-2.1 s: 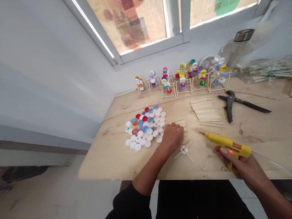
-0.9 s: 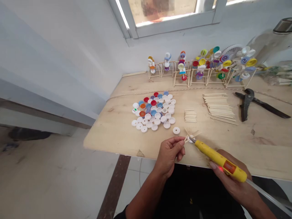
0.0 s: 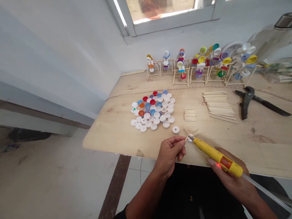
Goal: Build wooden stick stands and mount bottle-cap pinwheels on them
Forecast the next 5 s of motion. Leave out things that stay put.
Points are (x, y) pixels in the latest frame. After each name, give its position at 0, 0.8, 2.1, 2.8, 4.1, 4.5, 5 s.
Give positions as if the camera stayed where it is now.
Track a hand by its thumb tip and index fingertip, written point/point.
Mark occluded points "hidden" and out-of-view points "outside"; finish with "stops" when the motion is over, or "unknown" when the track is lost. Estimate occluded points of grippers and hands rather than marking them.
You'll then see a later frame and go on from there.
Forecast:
yellow hot glue gun: (218, 158) (218, 158) (227, 150) stops
left hand: (187, 141)/(187, 140) (188, 141)/(187, 140) (181, 136)/(183, 138) (182, 135)/(182, 138) (182, 136)/(183, 138) (182, 135)/(183, 138) (181, 144)/(186, 138)
right hand: (211, 161)/(218, 170) (209, 161)/(217, 169) (216, 153)/(214, 151) (216, 151)/(215, 152) (214, 152)/(214, 151) stops

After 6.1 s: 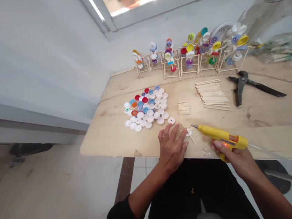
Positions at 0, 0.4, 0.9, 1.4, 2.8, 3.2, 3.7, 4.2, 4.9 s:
yellow hot glue gun: (224, 137) (225, 136) (228, 139) (230, 138) (229, 138) (230, 138) (227, 148) (225, 150) (223, 149)
short wooden stick: (180, 130) (180, 130) (184, 129) (184, 125) stops
short wooden stick: hidden hidden hidden hidden hidden (183, 118) (187, 132) stops
left hand: (184, 141)/(186, 131) (179, 140)/(180, 140) (176, 129)/(181, 125) (179, 116)/(180, 119) (182, 113)/(183, 116) (181, 120)/(181, 122) (189, 136)/(185, 136) stops
right hand: (213, 142)/(212, 145) (214, 141)/(213, 144) (216, 143)/(216, 147) (219, 143)/(217, 146) (218, 143)/(216, 143) (219, 142)/(216, 143) (214, 153)/(214, 151) (214, 154)/(215, 154) (213, 153)/(215, 157)

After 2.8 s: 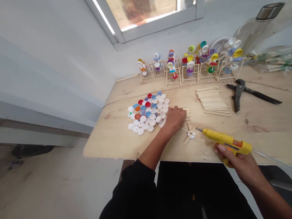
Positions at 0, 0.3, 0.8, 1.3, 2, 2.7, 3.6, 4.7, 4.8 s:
yellow hot glue gun: (228, 142) (229, 142) (226, 151) (224, 154) (221, 152) (222, 152) (221, 151) (230, 142) (230, 142)
short wooden stick: hidden (183, 122) (187, 135) (186, 137) (186, 137) (186, 137) (185, 137) (185, 134) (185, 134)
left hand: (182, 117)/(184, 120) (182, 123)/(182, 126) (189, 139)/(186, 139) (188, 141)/(188, 139) (187, 140)/(187, 139) (188, 141)/(187, 139) (186, 140)/(186, 138) (181, 137)/(183, 137) (182, 137)/(183, 138)
right hand: (217, 146)/(215, 147) (217, 146)/(216, 147) (213, 156)/(213, 155) (213, 158)/(215, 157) (212, 156)/(214, 160) (212, 155)/(219, 161) (212, 156)/(214, 156) (217, 145)/(217, 146) (217, 145)/(217, 146)

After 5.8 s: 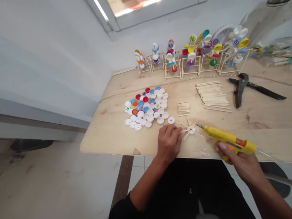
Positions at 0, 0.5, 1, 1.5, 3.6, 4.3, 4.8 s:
yellow hot glue gun: (230, 140) (231, 140) (230, 140) (231, 140) (223, 150) (216, 153) (216, 152)
short wooden stick: (185, 131) (185, 130) (184, 130) (182, 125) stops
left hand: (181, 135)/(183, 130) (191, 141)/(192, 130) (181, 135)/(189, 128) (180, 132)/(180, 134) (184, 136)/(185, 133) stops
right hand: (217, 144)/(217, 143) (217, 143)/(217, 142) (218, 144)/(217, 143) (218, 144)/(216, 143) (212, 154)/(213, 152) (207, 155)/(210, 159) (208, 155)/(211, 158)

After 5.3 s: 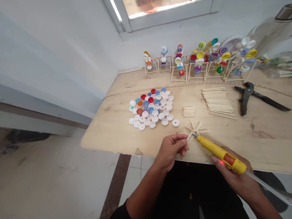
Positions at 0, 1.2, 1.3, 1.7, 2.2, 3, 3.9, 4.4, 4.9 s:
yellow hot glue gun: (221, 155) (219, 155) (221, 154) (221, 153) (233, 149) stops
left hand: (189, 141)/(190, 139) (190, 140)/(189, 139) (190, 140)/(189, 139) (189, 141)/(189, 139) (184, 137)/(189, 135) (186, 137)/(189, 136) (187, 135)/(188, 135) (185, 138)/(187, 132) (199, 150)/(197, 134)
right hand: (213, 159)/(214, 158) (213, 159)/(215, 163) (213, 157)/(216, 162) (213, 156)/(218, 161) (219, 151)/(218, 147) (220, 150)/(217, 146) (220, 150)/(218, 148) stops

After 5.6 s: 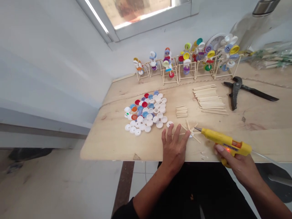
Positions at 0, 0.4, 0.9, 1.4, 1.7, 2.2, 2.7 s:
left hand: (183, 141)/(189, 132) (177, 136)/(179, 137) (177, 134)/(180, 132) (170, 135)/(172, 131) (169, 130)/(169, 124) (170, 124)/(174, 121) (179, 116)/(179, 119)

